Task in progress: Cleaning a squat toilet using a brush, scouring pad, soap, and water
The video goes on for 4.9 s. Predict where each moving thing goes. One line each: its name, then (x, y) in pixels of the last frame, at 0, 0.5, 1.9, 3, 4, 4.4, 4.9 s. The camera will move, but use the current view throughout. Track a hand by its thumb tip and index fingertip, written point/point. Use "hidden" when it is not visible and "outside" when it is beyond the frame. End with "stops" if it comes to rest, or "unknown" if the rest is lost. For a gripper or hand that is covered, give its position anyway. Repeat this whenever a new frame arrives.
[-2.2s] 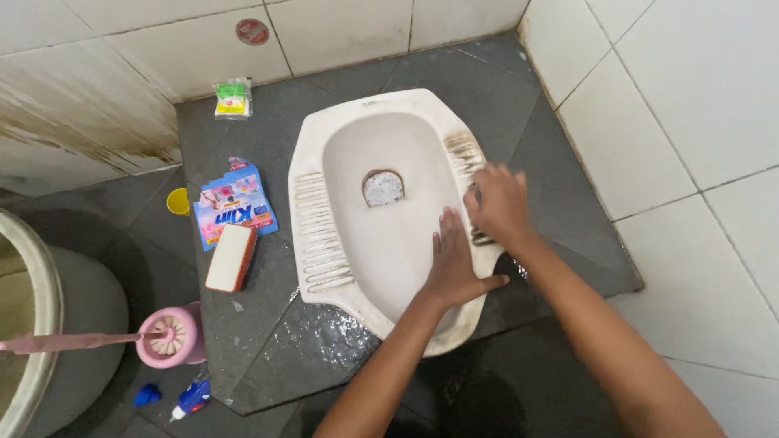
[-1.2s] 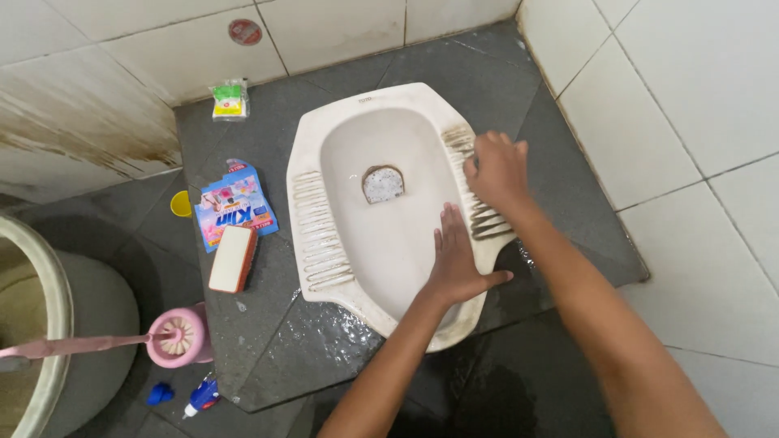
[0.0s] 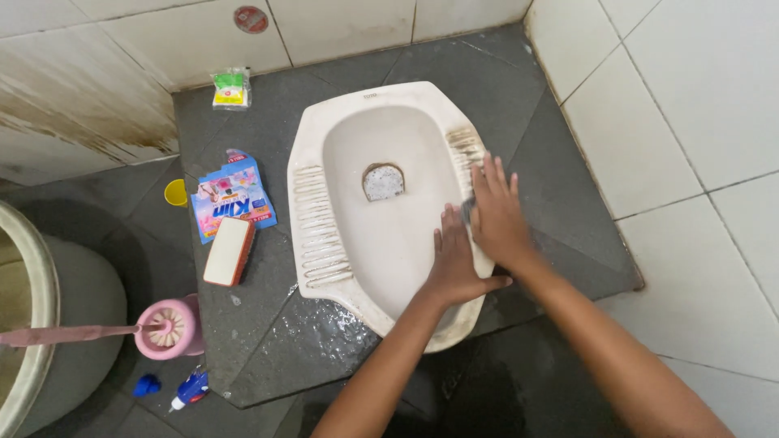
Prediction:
dark steel wool scouring pad: (470, 211) (474, 194) (462, 195) (484, 235) (474, 195) (475, 183) (476, 205)
left hand: (513, 288)/(457, 211) (514, 290)/(457, 211) (515, 279)/(459, 207) (511, 279)/(462, 211) (503, 278)/(456, 207) stops
right hand: (479, 208)/(472, 167) (480, 189)/(484, 146) (462, 178)/(468, 157) (473, 226)/(482, 225) (470, 188)/(473, 187) (472, 178)/(475, 181) (471, 198)/(474, 197)

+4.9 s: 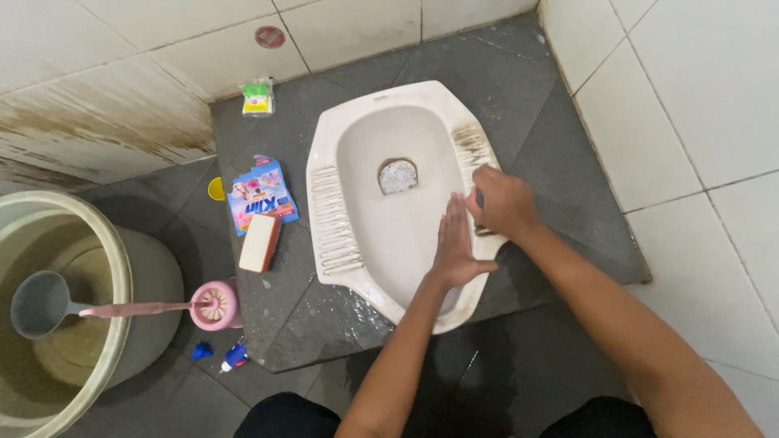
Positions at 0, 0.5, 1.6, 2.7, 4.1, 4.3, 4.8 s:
dark steel wool scouring pad: (480, 198) (489, 215) (484, 226) (487, 175) (488, 237) (487, 234) (485, 226)
right hand: (475, 191)/(478, 190) (482, 210)/(487, 208) (475, 221)/(479, 218) (482, 170)/(484, 170) (483, 233)/(486, 232) (482, 201)/(482, 195) (482, 222)/(485, 220)

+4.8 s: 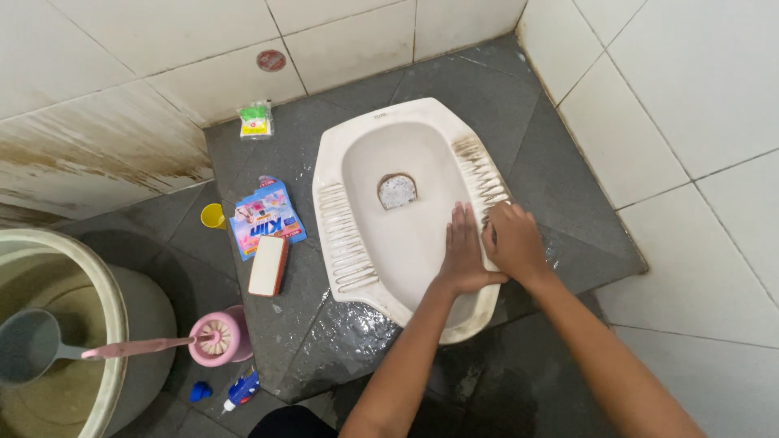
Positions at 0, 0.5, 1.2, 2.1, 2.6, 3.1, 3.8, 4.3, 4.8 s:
dark steel wool scouring pad: (492, 231) hidden hidden hidden hidden hidden (479, 169) hidden hidden
right hand: (489, 228)/(490, 225) (482, 212)/(487, 211) (481, 224)/(485, 223) (484, 179)/(488, 179) (483, 179)/(485, 182) (487, 193)/(491, 194) (481, 168)/(482, 165) (490, 208)/(493, 207) (490, 209)/(496, 209)

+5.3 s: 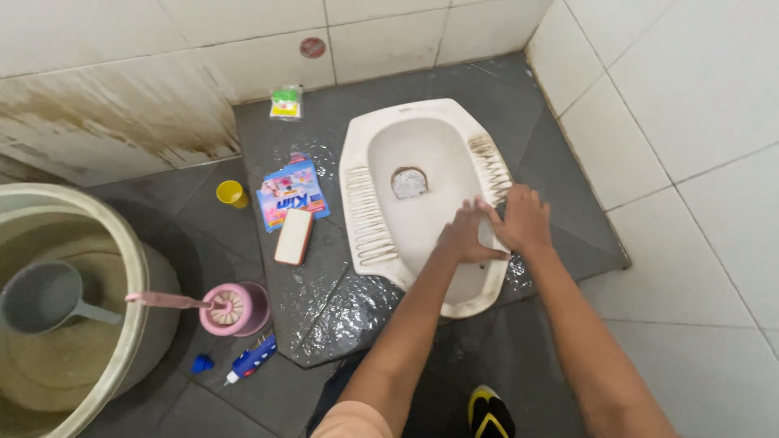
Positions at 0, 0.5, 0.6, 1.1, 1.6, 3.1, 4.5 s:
gray plastic water dipper: (43, 297) (43, 297) (43, 297) (43, 297) (48, 300) outside (533, 143)
left hand: (512, 258)/(480, 202) (243, 309)/(210, 267) (150, 366)/(112, 344) (88, 383)/(66, 380) (79, 372)/(73, 378) (52, 385)/(27, 385) (502, 140)/(477, 123)
right hand: (480, 205)/(509, 200) (319, 249)/(327, 235) (256, 323)/(257, 309) (105, 363)/(107, 346) (123, 325)/(127, 291) (74, 349)/(95, 335) (564, 219)/(572, 219)

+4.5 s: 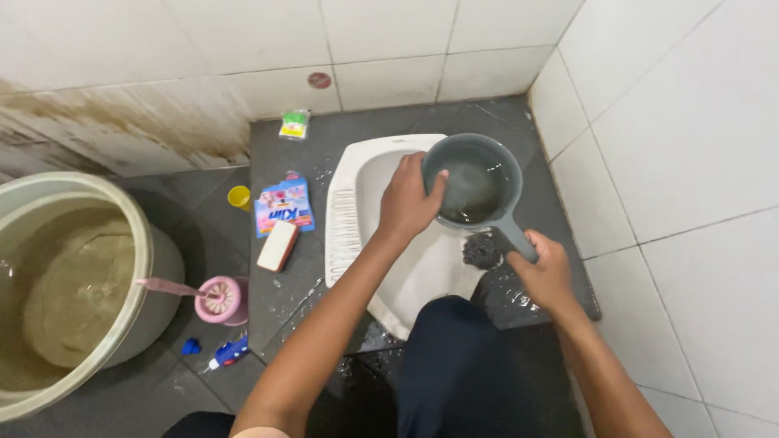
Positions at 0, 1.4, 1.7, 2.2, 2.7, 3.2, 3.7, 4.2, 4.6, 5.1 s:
dark steel wool scouring pad: (482, 251) (475, 249) (491, 241) (535, 211) (551, 204) (561, 196) (480, 246) (477, 250) (475, 253) (474, 256)
gray plastic water dipper: (472, 181) (547, 206) stops
left hand: (446, 175)/(428, 157) (449, 233)/(465, 215) (446, 233)/(464, 216) (446, 230)/(465, 214) (448, 235)/(465, 212) (449, 240)/(455, 217) (463, 279)/(455, 239) (481, 280)/(456, 232) (483, 284)/(456, 229) (480, 292)/(455, 232)
right hand: (508, 256)/(516, 257) (473, 254)/(481, 239) (509, 236)/(511, 233) (550, 201)/(557, 202) (570, 193)/(576, 194) (584, 190)/(569, 191) (490, 247)/(491, 235) (463, 218)/(466, 213) (468, 244)/(471, 241) (471, 254)/(475, 252)

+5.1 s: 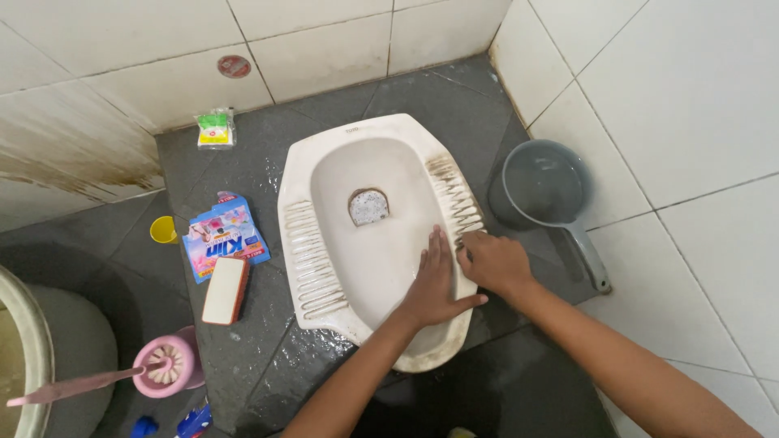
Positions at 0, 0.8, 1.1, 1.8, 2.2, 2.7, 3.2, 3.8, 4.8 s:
dark steel wool scouring pad: (466, 252) hidden hidden hidden (461, 251) (460, 246) (460, 244) (468, 246) (462, 237)
left hand: (492, 304)/(446, 234) (493, 316)/(447, 235) (485, 306)/(447, 235) (498, 307)/(451, 233) (494, 303)/(448, 236) (480, 297)/(447, 240) (482, 299)/(443, 250) (477, 307)/(446, 260) (479, 303)/(446, 256)
right hand: (465, 253)/(468, 248) (449, 212)/(454, 215) (455, 249)/(463, 247) (441, 208)/(448, 212) (455, 245)/(460, 249) (441, 254)/(457, 233) (451, 253)/(465, 234) (461, 246)/(466, 237) (456, 236)/(461, 226)

